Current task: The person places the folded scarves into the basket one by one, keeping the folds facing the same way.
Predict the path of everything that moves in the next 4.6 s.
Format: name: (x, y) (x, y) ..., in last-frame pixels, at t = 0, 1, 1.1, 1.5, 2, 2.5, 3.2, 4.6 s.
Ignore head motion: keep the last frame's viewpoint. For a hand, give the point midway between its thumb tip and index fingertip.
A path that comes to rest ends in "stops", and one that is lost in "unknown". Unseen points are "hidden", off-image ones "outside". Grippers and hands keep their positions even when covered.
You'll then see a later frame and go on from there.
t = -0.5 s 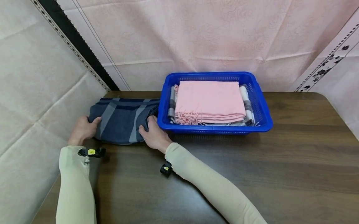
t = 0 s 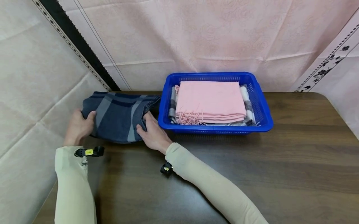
folded dark blue and gray plaid scarf: (118, 117) (109, 113) (110, 112) (114, 108) (127, 103) (145, 99) (175, 97) hidden
left hand: (87, 111) (72, 104) (73, 104) (76, 99) (89, 95) (110, 89) (142, 86) unknown
right hand: (138, 124) (133, 120) (134, 119) (139, 116) (153, 109) (173, 108) (204, 105) unknown

